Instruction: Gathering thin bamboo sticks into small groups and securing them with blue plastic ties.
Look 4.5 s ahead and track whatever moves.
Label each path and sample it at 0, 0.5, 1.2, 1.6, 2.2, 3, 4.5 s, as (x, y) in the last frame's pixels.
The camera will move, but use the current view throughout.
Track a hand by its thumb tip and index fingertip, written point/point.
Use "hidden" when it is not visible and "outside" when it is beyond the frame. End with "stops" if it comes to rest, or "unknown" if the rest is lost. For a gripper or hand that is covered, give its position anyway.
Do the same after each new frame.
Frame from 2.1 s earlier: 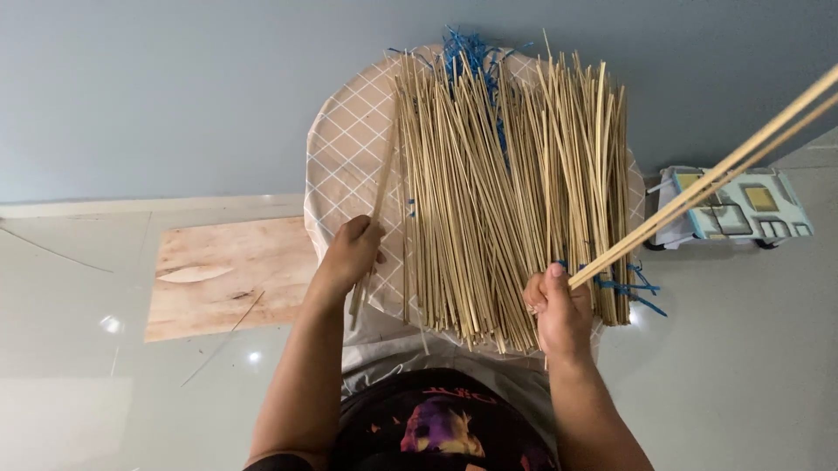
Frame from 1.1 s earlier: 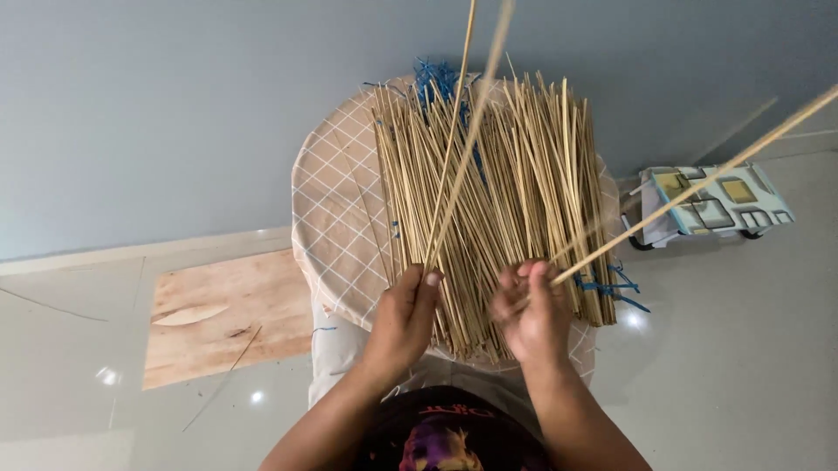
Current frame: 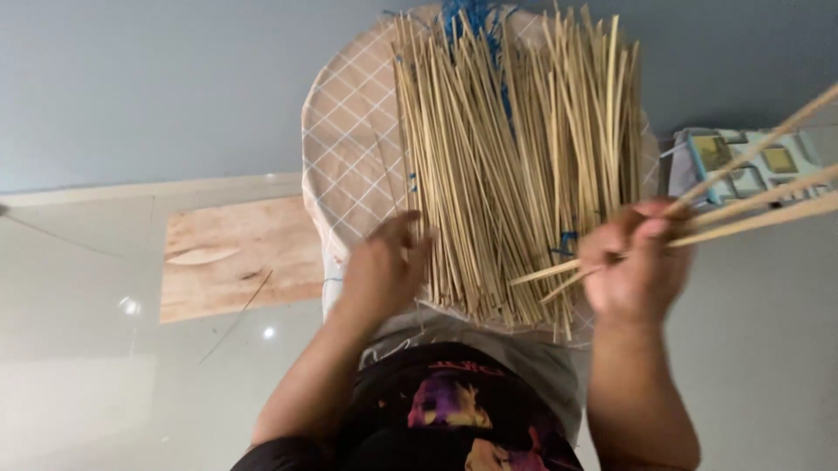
bundle of thin bamboo sticks: (727, 216) (679, 167) (700, 201) (712, 178) (728, 176) (662, 147) (590, 127)
left hand: (428, 241)/(418, 221) (416, 236)/(400, 229) (365, 216)/(364, 215) (342, 219)/(338, 206) (453, 249)/(464, 246) (492, 279)/(494, 291) (414, 240)/(402, 232)
right hand: (665, 224)/(655, 219) (575, 212)/(559, 246) (589, 221)/(574, 259) (573, 232)/(553, 245) (595, 216)/(554, 209) (504, 255)/(491, 249) (530, 196)/(524, 229)

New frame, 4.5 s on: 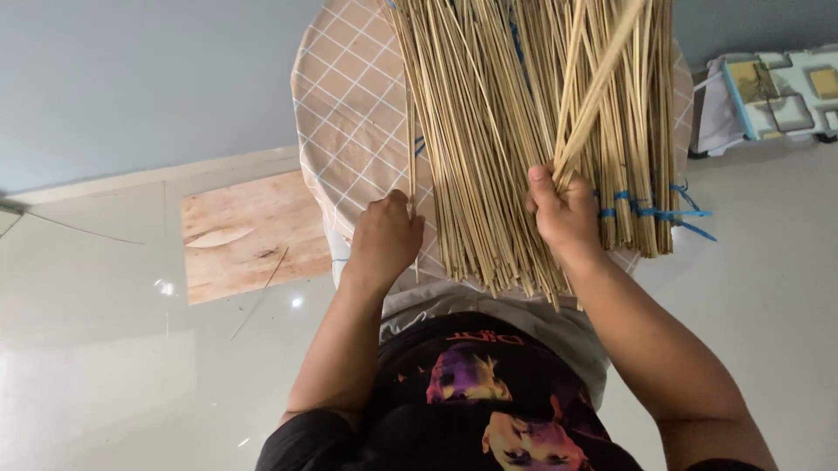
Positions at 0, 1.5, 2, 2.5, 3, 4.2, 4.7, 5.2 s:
bundle of thin bamboo sticks: (600, 79) (745, 99) (661, 137) (232, 114) (233, 85) (238, 190) (230, 213) (206, 223)
left hand: (416, 219)/(404, 211) (507, 267)/(515, 235) (426, 217)/(425, 192) (371, 161)/(398, 167) (388, 145)/(383, 176) (411, 243)/(409, 270) (407, 250)/(421, 286) (436, 253)/(432, 297)
right hand: (535, 164)/(530, 200) (530, 229)/(518, 231) (543, 188)/(543, 210) (437, 242)/(449, 204) (519, 244)/(529, 206) (462, 291)/(465, 296) (473, 306)/(473, 315) (466, 320)/(462, 314)

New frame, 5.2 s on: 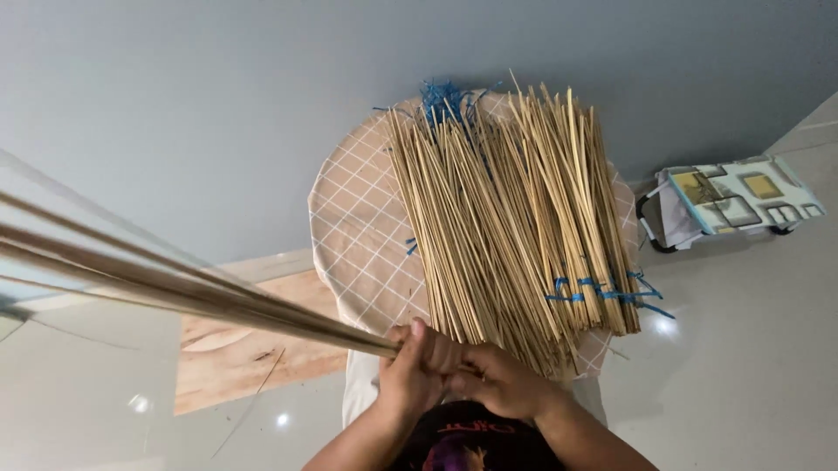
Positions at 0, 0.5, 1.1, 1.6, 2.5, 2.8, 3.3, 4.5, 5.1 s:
bundle of thin bamboo sticks: (223, 301) (278, 204) (265, 209) (212, 245) (277, 308) (319, 352) (300, 290) (304, 292) (427, 328)
left hand: (417, 323)/(415, 364) (447, 333)/(435, 333) (433, 316)/(420, 326) (419, 326)/(412, 348) (474, 414)/(477, 409) (457, 347)/(441, 349) (403, 238)/(385, 252) (403, 237)/(383, 248) (513, 327)/(512, 266)
right hand: (447, 385)/(444, 382) (453, 362)/(443, 361) (451, 365)/(444, 345) (451, 372)/(441, 364) (456, 374)/(457, 374) (469, 343)/(475, 337) (513, 135)/(503, 136) (515, 22)/(520, 29) (537, 301)/(509, 293)

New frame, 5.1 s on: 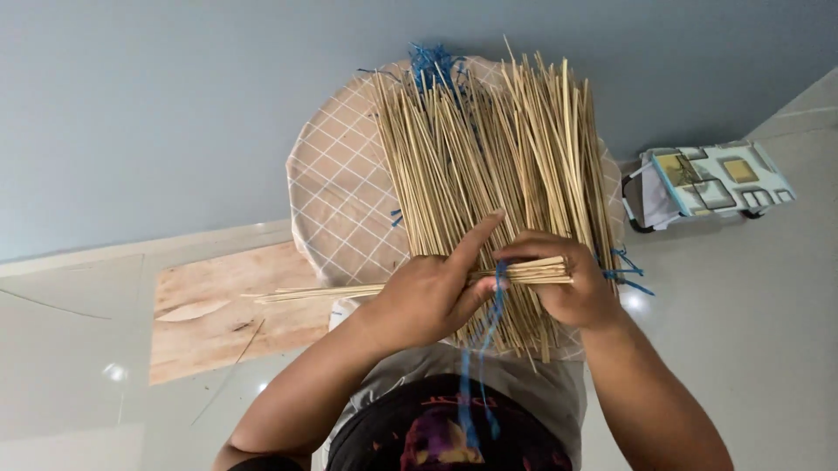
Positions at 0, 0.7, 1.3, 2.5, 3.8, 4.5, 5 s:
bundle of thin bamboo sticks: (406, 285) (437, 252) (422, 278) (376, 285) (503, 199) stops
blue plastic tie: (499, 285) (491, 266) (533, 316) (478, 282) (533, 290) (500, 276) (500, 275)
left hand: (493, 283)/(494, 221) (474, 250)/(498, 210) (511, 303)/(511, 298) (467, 289)/(462, 282) (530, 294)/(534, 272) (497, 279)/(496, 271) (494, 271)/(500, 266)
right hand: (519, 258)/(491, 251) (529, 307)/(520, 311) (597, 276)/(569, 271) (488, 291)/(489, 299) (536, 303)/(524, 293) (508, 286)/(530, 267) (497, 286)/(496, 274)

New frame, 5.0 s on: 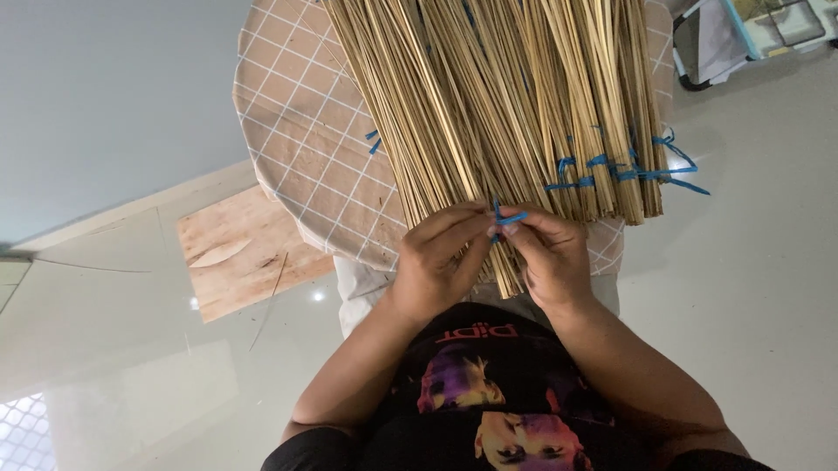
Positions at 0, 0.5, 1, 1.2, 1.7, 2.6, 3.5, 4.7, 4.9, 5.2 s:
bundle of thin bamboo sticks: (461, 144) (461, 144) (461, 144) (461, 144) (474, 163) (427, 180) (176, 123) (580, 70) stops
blue plastic tie: (501, 220) (500, 242) (495, 244) (491, 245) (497, 242) (470, 278) hidden (614, 184) stops
left hand: (490, 223)/(496, 217) (492, 240)/(490, 219) (488, 252)/(493, 250) (484, 257)/(500, 226) (480, 242)/(489, 238) (452, 215)/(473, 222) (318, 165)/(337, 181) (438, 197)/(396, 188) (423, 199)/(392, 180) (379, 191)/(387, 206)
right hand: (502, 227)/(500, 213) (510, 238)/(504, 231) (513, 235)/(503, 238) (506, 240)/(498, 245) (527, 238)/(511, 236) (519, 289)/(508, 276) (520, 272)/(503, 249) (644, 196)/(650, 175) (664, 205)/(670, 183) (656, 222)/(657, 195)

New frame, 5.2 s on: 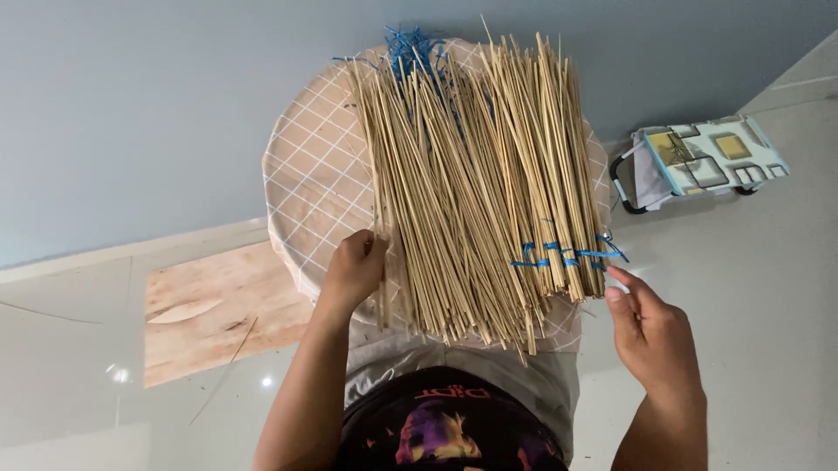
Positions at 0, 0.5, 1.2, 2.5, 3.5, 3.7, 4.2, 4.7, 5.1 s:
small bunch of thin bamboo sticks: (373, 196) (381, 172) (488, 122) (663, 164) (634, 180) (663, 204) (651, 155) (637, 142) (642, 134)
left hand: (381, 241)/(385, 255) (386, 242)/(397, 247) (437, 272)/(453, 276) (454, 287)/(468, 274) (399, 240)/(396, 243) (367, 222)/(379, 233) (450, 271)/(455, 281) (461, 277)/(476, 295) (441, 266)/(459, 282)
right hand: (612, 293)/(612, 273) (564, 298)/(557, 276) (545, 250)/(521, 241) (519, 260)/(502, 253) (538, 209)/(521, 237) (560, 214)/(538, 245) (484, 252)/(470, 241) (480, 252)/(460, 264) (488, 252)/(477, 261)

